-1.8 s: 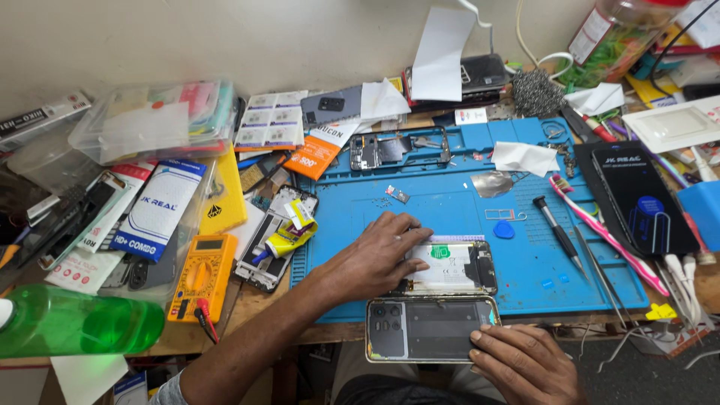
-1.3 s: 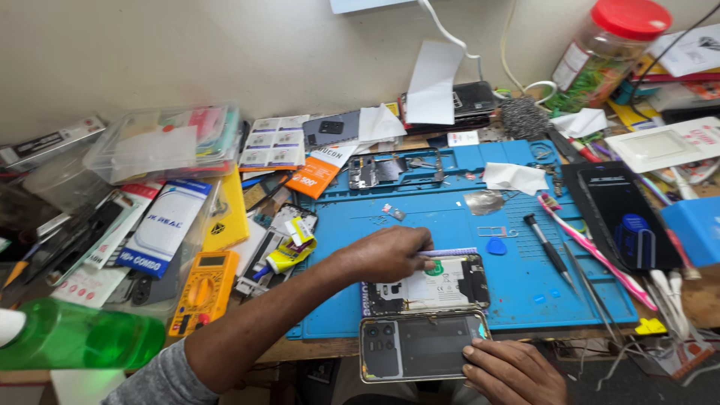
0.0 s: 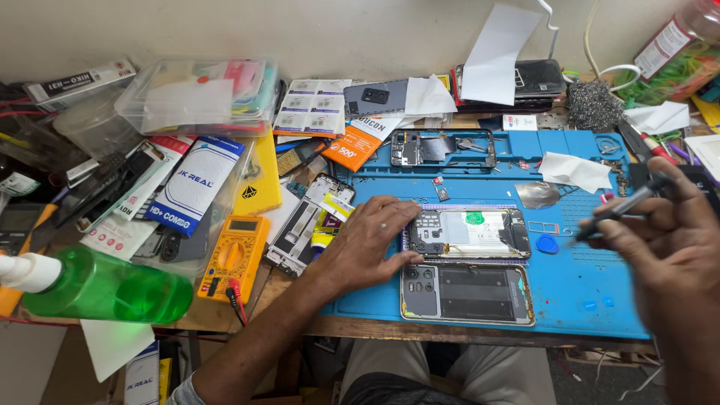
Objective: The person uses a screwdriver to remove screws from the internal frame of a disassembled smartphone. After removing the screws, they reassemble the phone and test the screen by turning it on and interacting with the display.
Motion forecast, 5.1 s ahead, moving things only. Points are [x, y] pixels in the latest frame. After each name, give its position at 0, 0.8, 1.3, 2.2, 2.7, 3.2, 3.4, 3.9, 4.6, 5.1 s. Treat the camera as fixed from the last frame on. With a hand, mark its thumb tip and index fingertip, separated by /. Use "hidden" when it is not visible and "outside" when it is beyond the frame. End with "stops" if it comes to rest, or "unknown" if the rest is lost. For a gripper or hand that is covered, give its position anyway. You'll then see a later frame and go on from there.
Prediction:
black and grey precision screwdriver: [616, 210] [462, 230] [461, 231] hidden hidden hidden hidden [430, 212] [447, 217] [465, 214]
metal tweezers: [650, 306] [650, 306] [650, 306] [650, 306] [665, 294] [655, 214] [633, 227] [597, 249] [615, 218] [615, 218]
left hand: [415, 261]/[417, 208] [417, 256]/[415, 208] [415, 258]/[417, 209] [437, 241]/[453, 189] [451, 245]/[464, 183] [451, 248]/[454, 190] [437, 239]/[440, 205] [445, 243]/[449, 225] [457, 248]/[442, 231] [452, 237]/[465, 193]
right hand: [608, 226]/[648, 167] [462, 250]/[478, 210] [456, 249]/[472, 213] [449, 236]/[443, 209] [452, 239]/[452, 202] [448, 227]/[433, 197] [466, 228]/[453, 185] [624, 281]/[608, 255] [452, 229]/[455, 195] [453, 231]/[449, 181]

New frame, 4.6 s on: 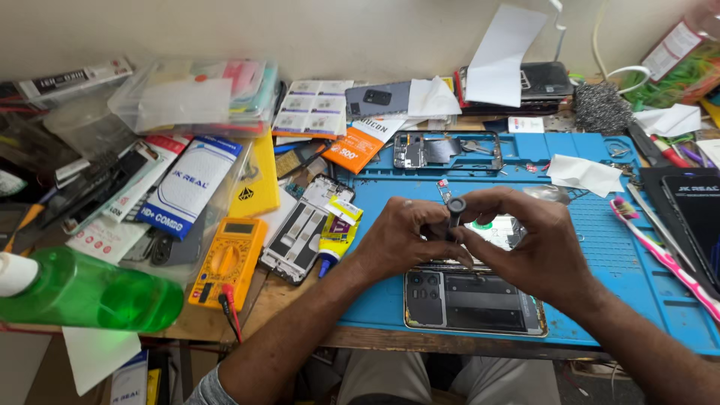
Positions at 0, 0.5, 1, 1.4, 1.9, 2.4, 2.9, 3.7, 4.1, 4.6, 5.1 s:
black and grey precision screwdriver: [454, 219] [473, 217] [460, 222] [461, 225] [475, 218] [499, 202] [460, 223] [438, 227] [439, 230] [442, 222] [442, 225]
left hand: [465, 253]/[447, 236] [459, 242]/[472, 195] [466, 257]/[476, 198] [454, 256]/[469, 202] [444, 248]/[446, 229] [441, 292]/[448, 279] [409, 262]/[424, 207] [410, 262]/[423, 214] [417, 264]/[426, 212] [440, 251]/[444, 192] [441, 255]/[446, 189]
right hand: [460, 233]/[462, 196] [459, 235]/[455, 182] [459, 250]/[459, 194] [464, 249]/[463, 198] [471, 240]/[488, 168] [488, 223]/[526, 143] [460, 246]/[464, 186] [440, 253]/[431, 196] [445, 246]/[434, 201] [439, 243]/[432, 196] [441, 251]/[437, 196]

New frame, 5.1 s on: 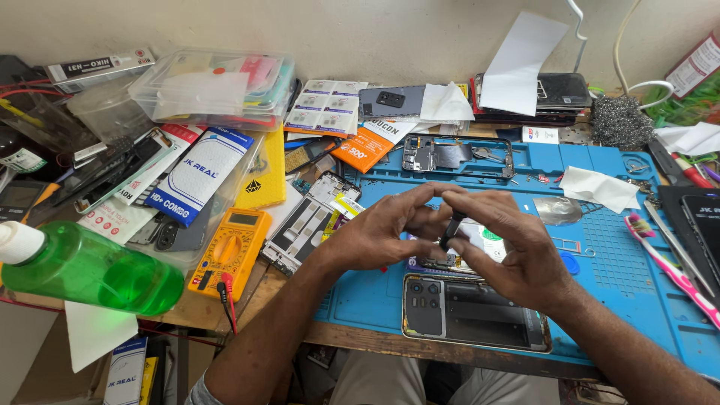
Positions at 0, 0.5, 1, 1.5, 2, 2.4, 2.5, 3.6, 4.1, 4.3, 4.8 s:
black and grey precision screwdriver: [452, 228] [453, 229] [455, 229] [471, 218] [463, 224] [459, 225] [458, 225] [467, 219] [461, 225] stops
left hand: [449, 259]/[458, 192] [451, 262]/[460, 201] [447, 263]/[458, 201] [429, 261]/[434, 246] [425, 256]/[431, 235] [428, 255]/[432, 236] [429, 255]/[433, 238] [404, 196]/[388, 199] [420, 211]/[416, 199] [432, 234]/[444, 204] [441, 246]/[457, 208]
right hand: [449, 256]/[449, 198] [452, 255]/[450, 200] [456, 258]/[454, 197] [467, 237]/[484, 166] [458, 246]/[465, 186] [457, 248]/[458, 191] [455, 248]/[458, 192] [462, 240]/[474, 179] [458, 246]/[462, 189] [460, 246]/[463, 192] [457, 250]/[464, 196]

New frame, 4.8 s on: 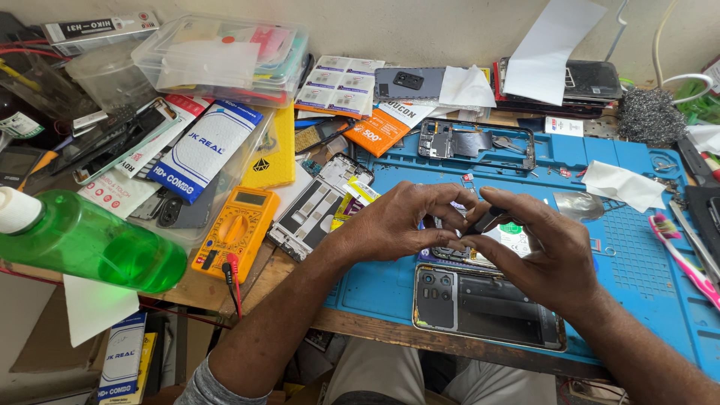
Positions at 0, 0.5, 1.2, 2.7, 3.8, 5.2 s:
black and grey precision screwdriver: [484, 223] [479, 224] [492, 215] [568, 177] [569, 176] [507, 201]
opened smartphone with exposed silver battery: [493, 240] [493, 240] [493, 240] [517, 251] [515, 249] [497, 244]
left hand: [458, 243]/[478, 204] [462, 255]/[476, 205] [446, 261]/[448, 250] [450, 254]/[451, 246] [449, 254]/[451, 245] [447, 268]/[449, 211]
right hand: [475, 248]/[489, 191] [473, 253]/[482, 191] [487, 238]/[513, 166] [549, 193]/[625, 111] [550, 193]/[626, 110] [493, 222]/[513, 161]

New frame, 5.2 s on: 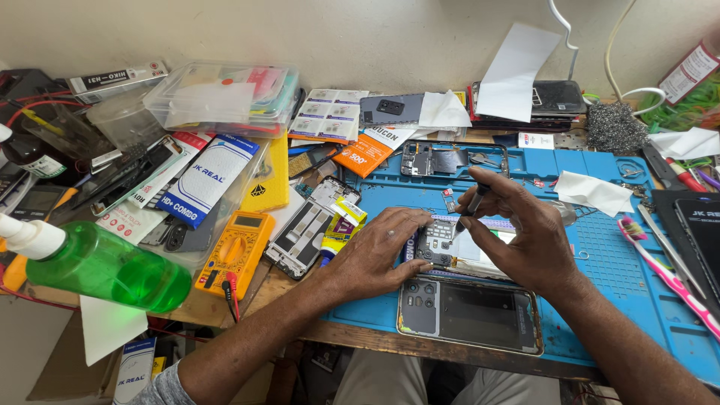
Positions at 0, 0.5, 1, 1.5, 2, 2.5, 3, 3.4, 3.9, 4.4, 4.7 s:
black and grey precision screwdriver: [472, 205] [466, 211] [472, 204] [471, 198] [471, 201] [461, 202] [474, 205] [476, 200] [519, 173] [491, 184] [481, 190]
left hand: [429, 269]/[428, 218] [431, 260]/[437, 207] [474, 233]/[478, 182] [467, 225]/[473, 181] [462, 221]/[474, 174] [467, 232]/[471, 177] [467, 226]/[466, 183] [451, 224]/[452, 211] [449, 269]/[446, 259] [436, 233]/[440, 198] [440, 248]/[440, 215]
right hand: [464, 225]/[472, 169] [460, 238]/[463, 180] [464, 223]/[465, 178] [468, 214]/[461, 169] [466, 225]/[469, 173] [463, 225]/[468, 175] [463, 228]/[471, 172] [471, 223]/[489, 151] [505, 190]/[562, 115] [482, 201]/[507, 142] [475, 207]/[490, 152]

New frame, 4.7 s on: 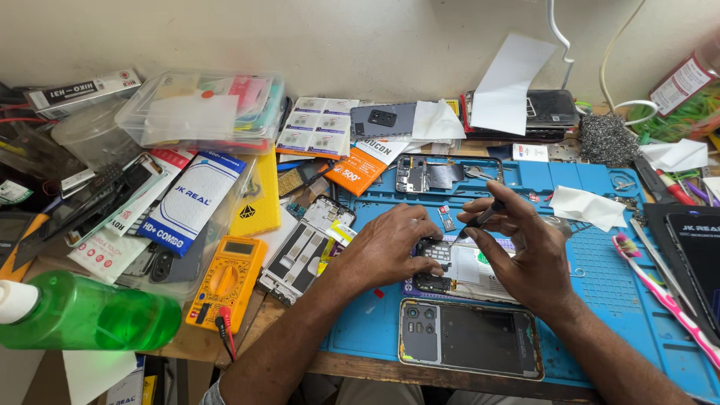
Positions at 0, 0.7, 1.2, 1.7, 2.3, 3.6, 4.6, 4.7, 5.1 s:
black and grey precision screwdriver: [478, 219] [462, 214] [464, 210] [468, 212] [467, 213] [473, 209] [457, 216] stops
left hand: [437, 274]/[435, 237] [452, 236]/[455, 190] [465, 238]/[459, 192] [465, 233]/[467, 192] [465, 238]/[465, 199] [438, 247]/[434, 235] [427, 267]/[420, 242] stops
right hand: [472, 234]/[488, 183] [466, 225]/[459, 182] [464, 224]/[461, 180] [460, 234]/[458, 186] [460, 237]/[463, 185] [461, 228]/[491, 163] [448, 234]/[459, 182] stops

